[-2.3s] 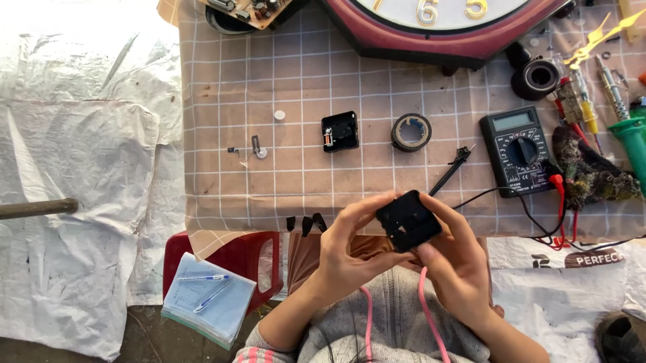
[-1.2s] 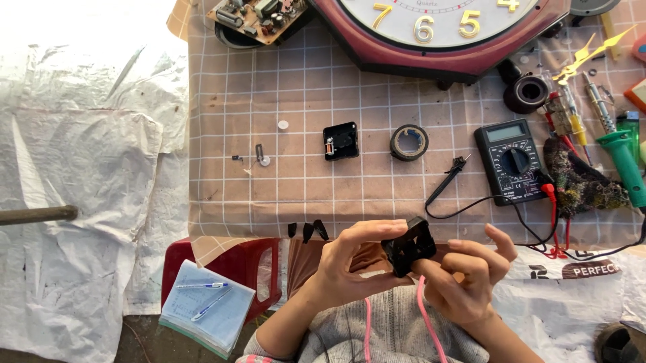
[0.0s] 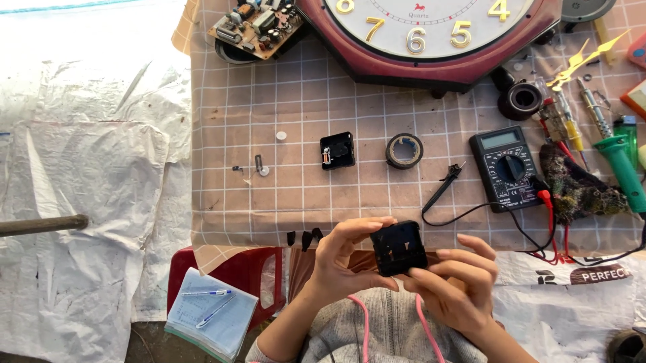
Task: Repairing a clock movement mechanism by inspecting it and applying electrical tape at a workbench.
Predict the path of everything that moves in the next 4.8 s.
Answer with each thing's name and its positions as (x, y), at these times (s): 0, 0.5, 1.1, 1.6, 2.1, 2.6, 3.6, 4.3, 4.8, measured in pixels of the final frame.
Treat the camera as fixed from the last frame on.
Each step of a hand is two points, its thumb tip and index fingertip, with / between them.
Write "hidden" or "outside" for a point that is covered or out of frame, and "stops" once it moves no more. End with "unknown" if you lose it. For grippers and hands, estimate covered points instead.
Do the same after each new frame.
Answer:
black square clock movement cover: (399, 248) (392, 225) (379, 198) (375, 198) (368, 193) (368, 193) (388, 189) (382, 191) (382, 191)
small scrap of black tape: (454, 169) (454, 169) (454, 169) (454, 169) (454, 169) (454, 169) (454, 169) (449, 169) (416, 218)
left hand: (392, 292)/(377, 228) (382, 263)/(369, 199) (376, 216)/(364, 179) (374, 215)/(361, 178) (347, 229)/(334, 209) (303, 229)/(296, 222) (387, 209)/(375, 168) (422, 211)/(429, 187) (408, 219)/(414, 210)
right hand: (408, 283)/(414, 273) (408, 254)/(421, 219) (392, 216)/(397, 193) (397, 215)/(400, 195) (412, 209)/(407, 210) (409, 211)/(405, 211) (488, 176)/(483, 165) (462, 170)/(457, 166) (425, 212)/(422, 231)

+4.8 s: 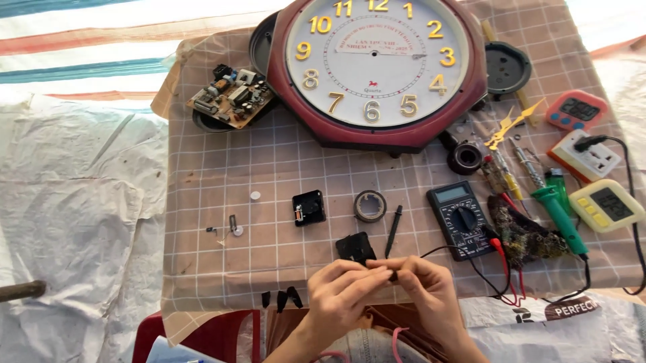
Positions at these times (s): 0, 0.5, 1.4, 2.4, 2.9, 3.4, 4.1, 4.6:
roll of black electrical tape: (369, 206) (369, 206) (380, 200) (362, 283) (365, 281) (368, 284) stops
left hand: (383, 280)/(387, 271) (259, 296)/(274, 289) (233, 320)/(239, 306) (352, 292)/(342, 285) (352, 292)/(340, 281) (353, 299)/(346, 293) (343, 295)/(347, 294) (345, 295)/(348, 292)
right hand: (399, 270)/(398, 288) (514, 206)/(505, 208) (384, 220)/(379, 206) (357, 299)/(361, 294) (361, 296)/(364, 291) (365, 293)/(366, 295) stops

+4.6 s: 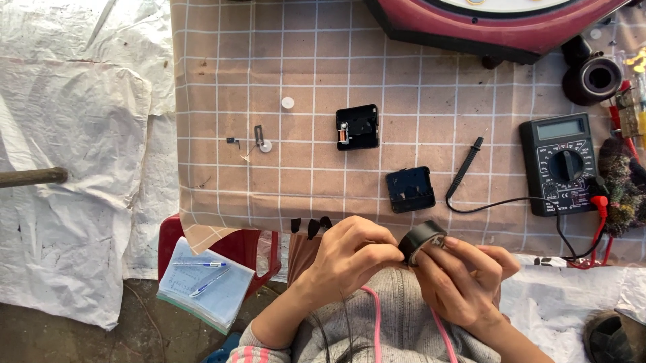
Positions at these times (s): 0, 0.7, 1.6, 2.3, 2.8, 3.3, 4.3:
left hand: (395, 252)/(400, 250) (395, 261)/(390, 250) (397, 263)/(393, 250) (391, 257)/(396, 250) (396, 261)/(397, 252) (409, 261)/(397, 252) (404, 264)/(400, 255)
right hand: (416, 256)/(417, 253) (424, 258)/(416, 262) (422, 255)/(418, 261) (413, 263)/(419, 259) (412, 263)/(417, 258) (409, 263)/(423, 262) (435, 264)/(427, 273)

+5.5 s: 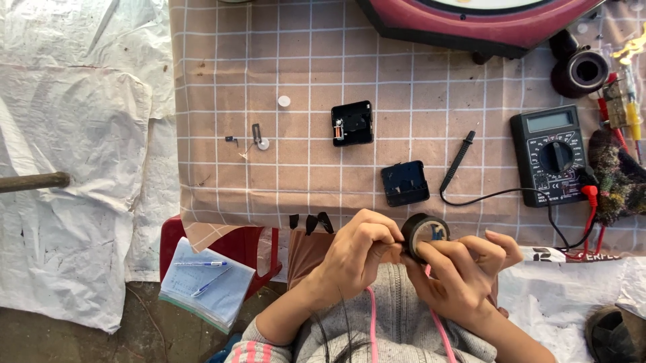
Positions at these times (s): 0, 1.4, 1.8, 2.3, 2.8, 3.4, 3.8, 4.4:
roll of black electrical tape: (425, 238) (413, 259) (416, 259) (415, 258) (414, 258) (427, 250) stops
left hand: (393, 242)/(390, 242) (384, 245)/(373, 216) (369, 232)/(381, 226) (387, 249)/(389, 245) (394, 264)/(386, 255) (378, 258)/(375, 270) (398, 262)/(398, 235) (408, 258)/(392, 256)
right hand: (406, 252)/(419, 250) (409, 282)/(415, 274) (422, 284)/(422, 275) (426, 284)/(420, 272) (424, 283)/(418, 272) (431, 279)/(429, 262) (449, 282)/(437, 263) (446, 276)/(432, 261)

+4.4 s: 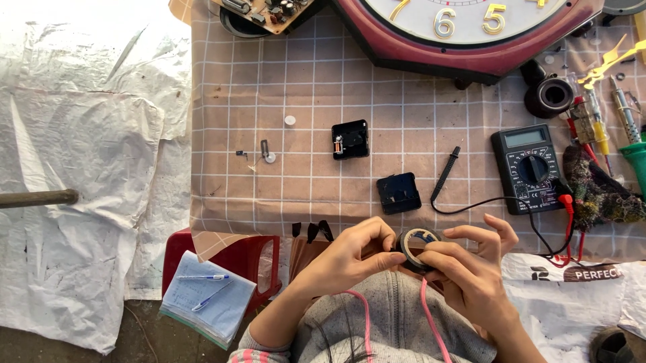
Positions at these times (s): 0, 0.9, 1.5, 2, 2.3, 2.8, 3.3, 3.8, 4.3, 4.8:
black square clock movement cover: (399, 193) (399, 193) (399, 193) (399, 193) (399, 193) (399, 193) (397, 202) (391, 223) (391, 221) (396, 225)
roll of black electrical tape: (417, 249) (427, 227) (433, 227) (443, 228) (445, 232) (498, 231) (503, 234) (462, 257) (444, 264) (446, 263)
left hand: (400, 256)/(386, 254) (388, 248)/(376, 245) (386, 234)/(379, 210) (406, 256)/(397, 237) (406, 254)/(398, 257) (356, 227)/(335, 206) (379, 218)/(393, 202) (369, 212)/(364, 224) (379, 220)/(389, 215) (387, 241)/(395, 204)
right hand: (434, 270)/(422, 259) (420, 246)/(427, 240) (422, 244)/(428, 232) (432, 237)/(423, 230) (435, 245)/(429, 235) (487, 227)/(488, 223) (490, 224)/(492, 225) (445, 249)/(449, 248) (418, 257)/(426, 261) (415, 252)/(421, 257)

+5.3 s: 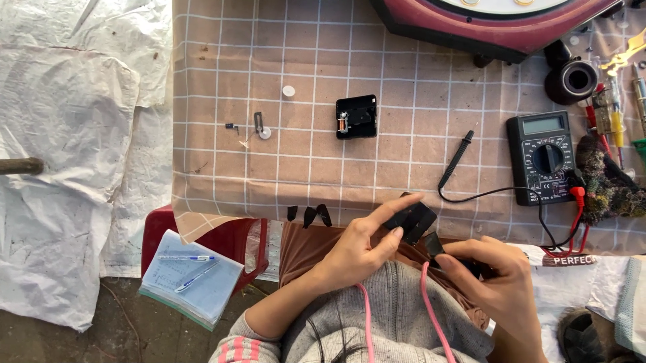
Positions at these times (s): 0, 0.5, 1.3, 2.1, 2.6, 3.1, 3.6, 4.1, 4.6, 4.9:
black square clock movement cover: (410, 218) (419, 227) (421, 222) (409, 216) (414, 221) (422, 223) (420, 219) (424, 214) stops
left hand: (401, 231)/(422, 195) (411, 245)/(423, 200) (417, 242)/(439, 229) (410, 248)/(406, 245) (408, 238)/(410, 195) (413, 241)/(420, 208) (416, 239)/(414, 203) (413, 237)/(424, 213) (405, 233)/(427, 217) (411, 239)/(420, 208)
right hand: (440, 259)/(440, 258) (438, 250)/(434, 248) (454, 252)/(449, 249) (431, 246)/(435, 238) (443, 252)/(447, 255) (437, 247)/(441, 250) (440, 243)/(442, 244) (439, 242)/(441, 244) (440, 242)/(441, 246) (439, 245)/(439, 240)

